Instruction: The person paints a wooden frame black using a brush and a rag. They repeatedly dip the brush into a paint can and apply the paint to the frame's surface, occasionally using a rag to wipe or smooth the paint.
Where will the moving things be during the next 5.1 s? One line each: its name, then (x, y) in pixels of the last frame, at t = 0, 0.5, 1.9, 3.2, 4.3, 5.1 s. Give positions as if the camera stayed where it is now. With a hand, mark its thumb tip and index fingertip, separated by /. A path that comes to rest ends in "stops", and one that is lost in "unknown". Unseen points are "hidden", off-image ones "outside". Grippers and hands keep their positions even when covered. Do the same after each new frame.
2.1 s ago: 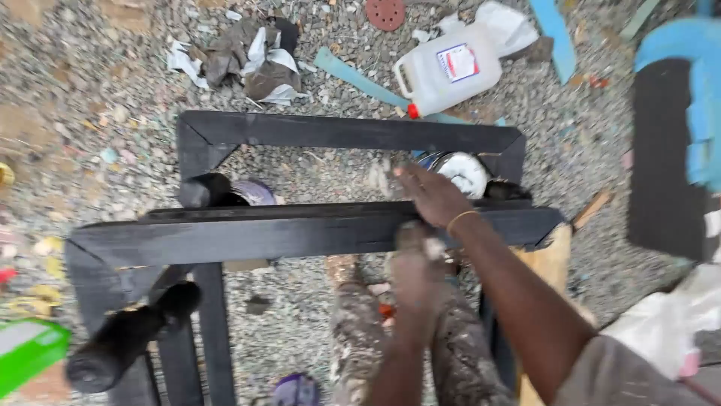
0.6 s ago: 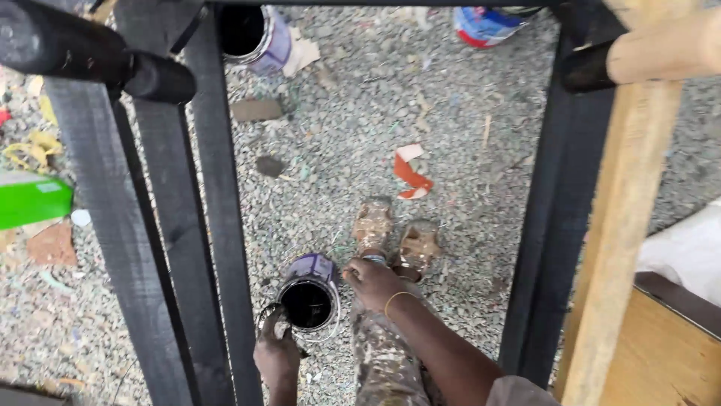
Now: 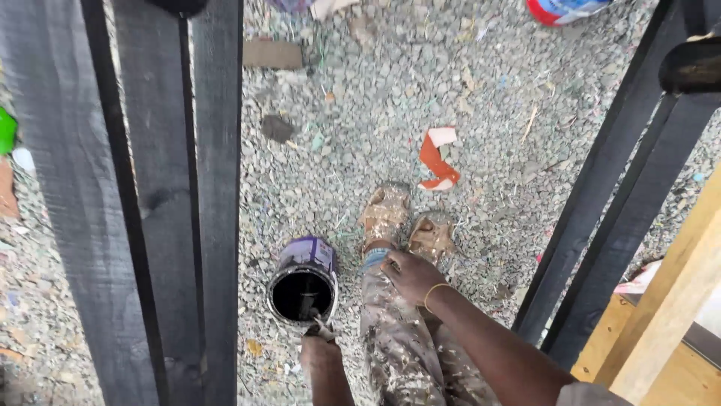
paint-soaked rag pad: (320, 330) (335, 237) (487, 107) outside outside outside
purple can of black paint: (303, 286) (336, 214) (466, 109) stops
left hand: (332, 336)/(331, 342) (361, 249)/(326, 228) (489, 116)/(483, 105) outside outside outside
right hand: (383, 264)/(386, 267) (473, 209)/(452, 214) (500, 141)/(488, 142) outside outside outside

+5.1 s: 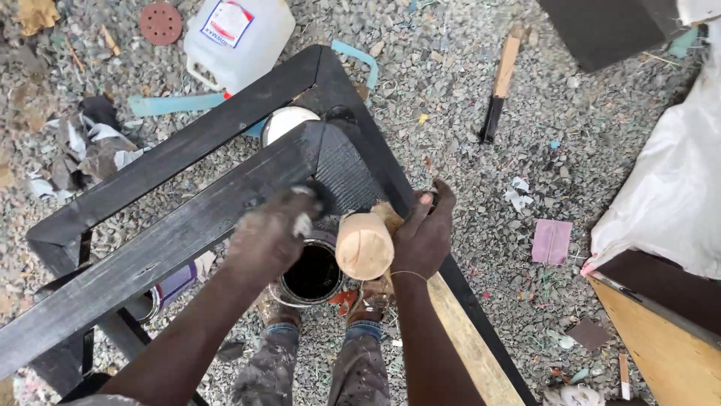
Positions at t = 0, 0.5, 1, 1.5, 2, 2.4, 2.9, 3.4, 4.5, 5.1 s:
paint-soaked rag pad: (309, 208) (329, 210) (299, 208) (278, 232) (298, 283) (303, 262) (183, 362) (77, 373) (302, 229) (201, 285)
left hand: (300, 235)/(313, 206) (319, 229)/(334, 208) (296, 227)/(300, 203) (276, 260)/(278, 228) (296, 292)/(296, 277) (313, 259)/(319, 274) (160, 367)/(179, 352) (42, 379)/(66, 361) (284, 242)/(289, 233) (178, 297)/(183, 282)
right hand: (429, 198)/(438, 183) (418, 197)/(415, 187) (417, 195)/(412, 189) (419, 191)/(418, 190) (306, 320)/(331, 298) (267, 321)/(278, 298) (114, 362)/(137, 326) outside/(62, 393) (297, 213)/(300, 203) (280, 220)/(279, 211)

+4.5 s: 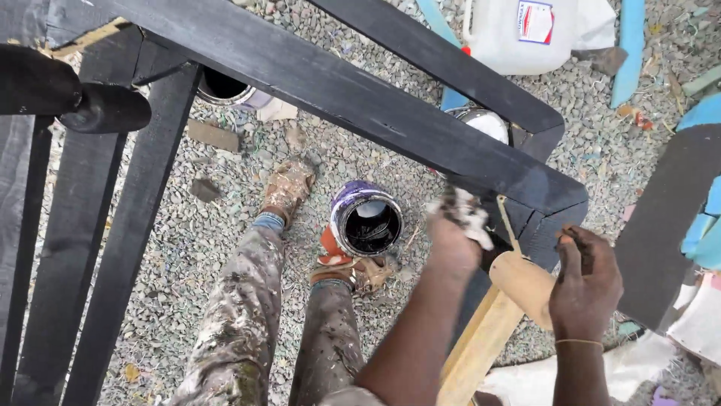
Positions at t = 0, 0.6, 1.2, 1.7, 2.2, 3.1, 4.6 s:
paint-soaked rag pad: (465, 214) (373, 165) (397, 138) (119, 75) (157, 66) (215, 78) (332, 209)
left hand: (439, 204)/(446, 202) (350, 151)/(362, 145) (401, 160)/(412, 137) (105, 63)/(106, 68) (128, 59)/(141, 51) (182, 96)/(191, 89) (333, 231)/(323, 170)
right hand: (568, 241)/(568, 234) (575, 240)/(571, 230) (510, 161)/(508, 143) (187, 59)/(191, 51) outside (103, 3)/outside (391, 241)/(389, 240)

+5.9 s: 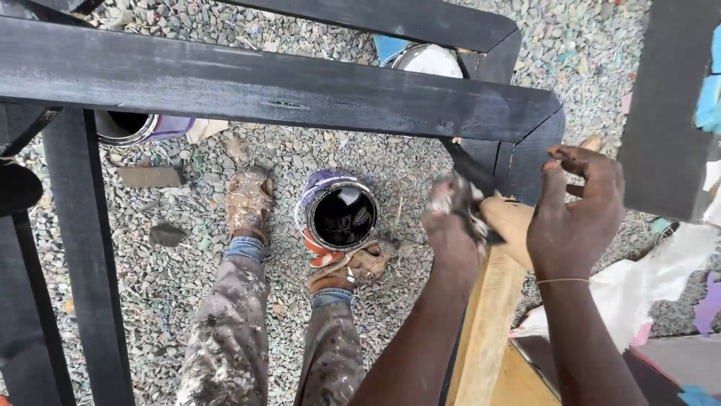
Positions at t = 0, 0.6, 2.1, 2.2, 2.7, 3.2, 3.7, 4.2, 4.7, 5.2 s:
paint-soaked rag pad: (464, 203) (453, 183) (484, 219) (501, 225) (475, 181) (486, 188) (528, 233) (460, 232) (352, 208) (359, 245)
left hand: (465, 187)/(460, 180) (452, 207)/(446, 186) (456, 219)/(477, 233) (484, 219)/(504, 218) (478, 177)/(481, 170) (468, 195)/(482, 177) (531, 240)/(532, 218) (463, 235)/(455, 218) (352, 223)/(353, 207) (365, 225)/(367, 236)
right hand: (556, 166)/(559, 156) (557, 166)/(554, 161) (599, 154)/(562, 157) (602, 155)/(560, 154) (638, 154)/(599, 134) (634, 144)/(589, 136) (613, 168)/(635, 136) (639, 162)/(592, 150) (556, 262)/(617, 174) (680, 213)/(650, 177)

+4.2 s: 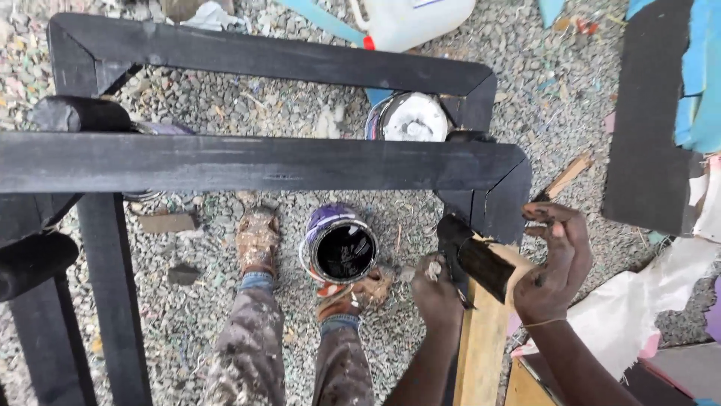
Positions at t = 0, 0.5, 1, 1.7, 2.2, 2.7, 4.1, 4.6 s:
paint-soaked rag pad: (442, 271) (346, 244) (353, 281) (486, 205) (501, 231) (463, 306) (552, 255) (489, 308)
left hand: (444, 274)/(437, 257) (347, 258)/(347, 243) (358, 262)/(360, 272) (518, 231)/(511, 229) (517, 226)/(487, 235) (471, 311)/(475, 330) (539, 258)/(533, 261) (476, 337)/(493, 328)
right hand: (564, 236)/(533, 219) (520, 305)/(564, 229) (613, 267)/(591, 232) (623, 294)/(602, 279) (630, 287)/(615, 269) (508, 349)/(495, 347) (530, 321)/(545, 301) (595, 334)/(574, 295)

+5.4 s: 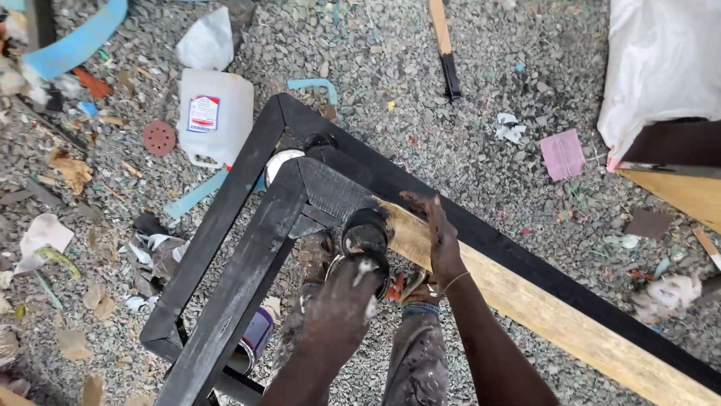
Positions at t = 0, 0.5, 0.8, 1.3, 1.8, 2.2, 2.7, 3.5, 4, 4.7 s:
paint-soaked rag pad: (366, 274) (378, 247) (363, 251) (323, 262) (271, 268) (374, 276) (380, 290) (317, 247) (346, 309) (327, 257)
left hand: (360, 304)/(374, 273) (365, 283)/(378, 260) (406, 258)/(410, 250) (383, 279)/(385, 279) (288, 289)/(298, 278) (357, 272)/(367, 265) (364, 278)/(368, 277) (318, 257)/(316, 239) (339, 308)/(353, 294) (331, 280)/(321, 245)
right hand: (434, 208)/(431, 197) (428, 230)/(428, 202) (422, 230)/(425, 197) (433, 207)/(426, 183) (422, 218)/(412, 198) (410, 237)/(407, 218) (473, 204)/(472, 195) (418, 231)/(421, 216) (432, 241)/(427, 209) (433, 217)/(431, 212)

